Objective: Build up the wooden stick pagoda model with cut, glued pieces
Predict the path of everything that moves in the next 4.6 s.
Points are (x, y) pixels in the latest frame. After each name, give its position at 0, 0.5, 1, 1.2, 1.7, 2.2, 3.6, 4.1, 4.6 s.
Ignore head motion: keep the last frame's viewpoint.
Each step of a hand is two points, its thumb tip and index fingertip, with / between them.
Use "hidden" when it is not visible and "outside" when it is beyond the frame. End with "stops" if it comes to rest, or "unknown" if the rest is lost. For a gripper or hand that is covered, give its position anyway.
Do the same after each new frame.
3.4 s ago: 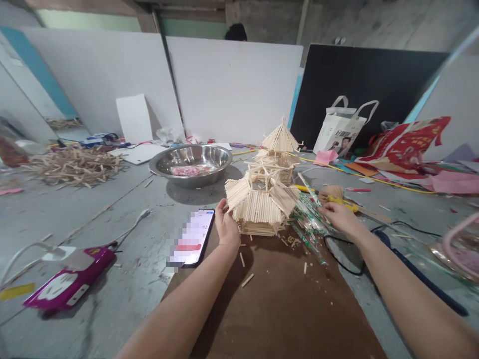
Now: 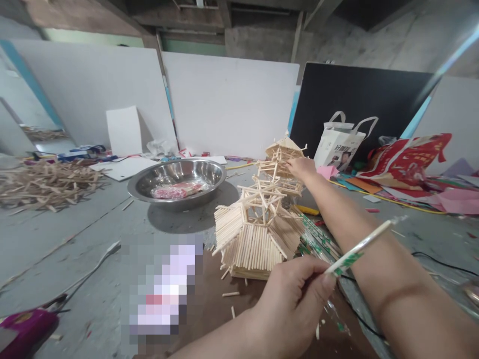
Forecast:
wrapped pair of chopsticks: (358, 250) (349, 243) (357, 251) (367, 265) (328, 274) outside outside stops
left hand: (333, 277)/(340, 294) (330, 271)/(336, 288) (333, 277)/(341, 293) (340, 287)/(349, 303) (302, 287)/(304, 296) outside outside unknown
right hand: (284, 164)/(286, 164) (286, 161)/(289, 164) (283, 170)/(281, 166) (280, 178)/(275, 175) (293, 192)/(290, 187) (315, 301)/(304, 290) (255, 299)/(249, 291) (265, 314)/(261, 312) (279, 273)/(272, 255)

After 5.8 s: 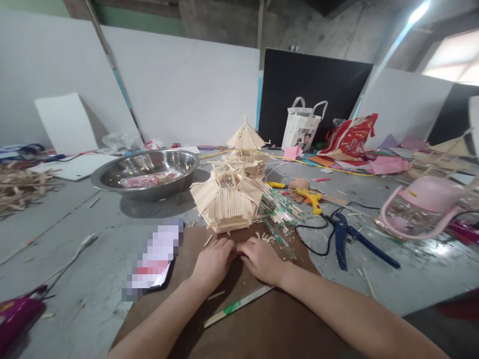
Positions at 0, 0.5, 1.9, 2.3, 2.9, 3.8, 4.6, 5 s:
blue cutter: (348, 232) (348, 232) hidden (331, 213) (276, 208) (266, 213) (264, 218) (261, 219)
short wooden stick piece: hidden hidden hidden (242, 243) (253, 216) (235, 209) (247, 210) (250, 212)
left hand: (233, 250)/(232, 254) (237, 253)/(236, 256) (225, 254)/(232, 255) (240, 248)/(243, 247) (252, 221)/(254, 224) (233, 213)/(233, 216) (243, 219)/(250, 220) (247, 223)/(252, 221)

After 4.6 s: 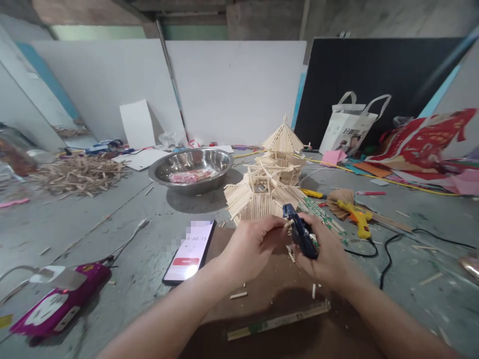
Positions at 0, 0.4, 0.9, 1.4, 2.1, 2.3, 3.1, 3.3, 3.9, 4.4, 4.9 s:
blue cutter: (301, 231) (299, 232) (295, 233) (294, 232) (293, 233) (293, 233) (294, 228) (320, 217) (336, 213) (331, 213) (333, 208)
short wooden stick piece: (287, 224) (288, 225) (284, 226) hidden hidden hidden hidden (288, 232) hidden hidden (293, 233)
left hand: (282, 235)/(289, 236) (285, 239)/(291, 236) (276, 239)/(288, 239) (275, 238)/(283, 247) (285, 238)/(288, 247) (282, 240)/(289, 244) (289, 237)/(289, 248) (289, 235)/(288, 246) (297, 246)/(296, 256) (298, 249)/(300, 258) (298, 241)/(300, 250)
right hand: (299, 246)/(294, 219) (300, 248)/(293, 219) (298, 247)/(292, 221) (298, 247)/(293, 225) (299, 248)/(291, 227) (299, 249)/(290, 224) (299, 242)/(296, 235) (307, 227)/(303, 222) (331, 226)/(306, 204) (334, 223)/(308, 201) (315, 236)/(303, 215)

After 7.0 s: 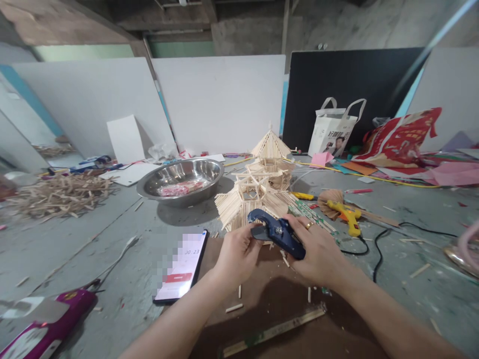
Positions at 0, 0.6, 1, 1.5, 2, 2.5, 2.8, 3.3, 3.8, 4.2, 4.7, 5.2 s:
blue cutter: (278, 232) (278, 232) (278, 232) (279, 232) (279, 231) (278, 231) (278, 231) (279, 230) (284, 222) (291, 219) (293, 218) (299, 213)
short wooden stick piece: hidden hidden hidden hidden hidden hidden (269, 242) (268, 242) (273, 237) (272, 234) (234, 192) (233, 180)
left hand: (260, 236)/(268, 243) (261, 238)/(268, 242) (265, 237)/(269, 245) (268, 236)/(271, 243) (267, 235)/(271, 243) (265, 235)/(267, 245) (266, 236)/(267, 246) (268, 232)/(271, 242) (272, 231)/(274, 242) (268, 228)/(272, 237) (232, 199)/(236, 202) (227, 184)/(229, 186)
right hand: (291, 251)/(283, 217) (293, 250)/(283, 217) (293, 247)/(283, 219) (291, 247)/(285, 222) (289, 249)/(284, 223) (288, 250)/(284, 223) (288, 248)/(285, 224) (288, 247)/(285, 226) (292, 241)/(288, 228) (293, 238)/(291, 215) (296, 235)/(295, 212) (302, 231)/(301, 207)

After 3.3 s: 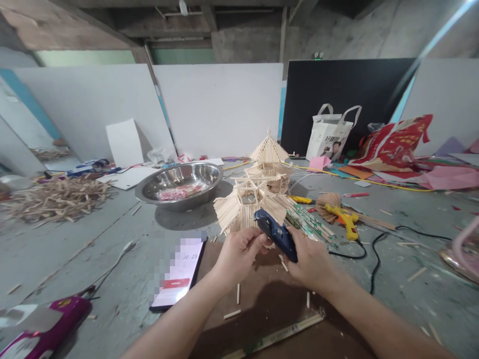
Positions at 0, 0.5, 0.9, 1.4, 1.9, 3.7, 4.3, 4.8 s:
blue cutter: (278, 234) (282, 226) (289, 223) (291, 222) (297, 217) (345, 281) (350, 289) (350, 289)
yellow hot glue gun: (346, 219) (346, 219) (346, 219) (346, 219) (346, 219) (346, 219) (346, 216) (353, 200)
short wooden stick piece: (267, 246) (272, 241) (270, 238) (234, 196) (232, 184) stops
left hand: (266, 236)/(270, 246) (271, 235)/(273, 246) (267, 231)/(271, 241) (232, 204)/(235, 206) (226, 189)/(229, 190) stops
right hand: (287, 251)/(284, 230) (290, 245)/(287, 232) (292, 242)/(289, 219) (295, 239)/(294, 216) (300, 235)/(300, 211) (362, 299)/(348, 269) (342, 215)/(352, 231) (350, 202)/(350, 214)

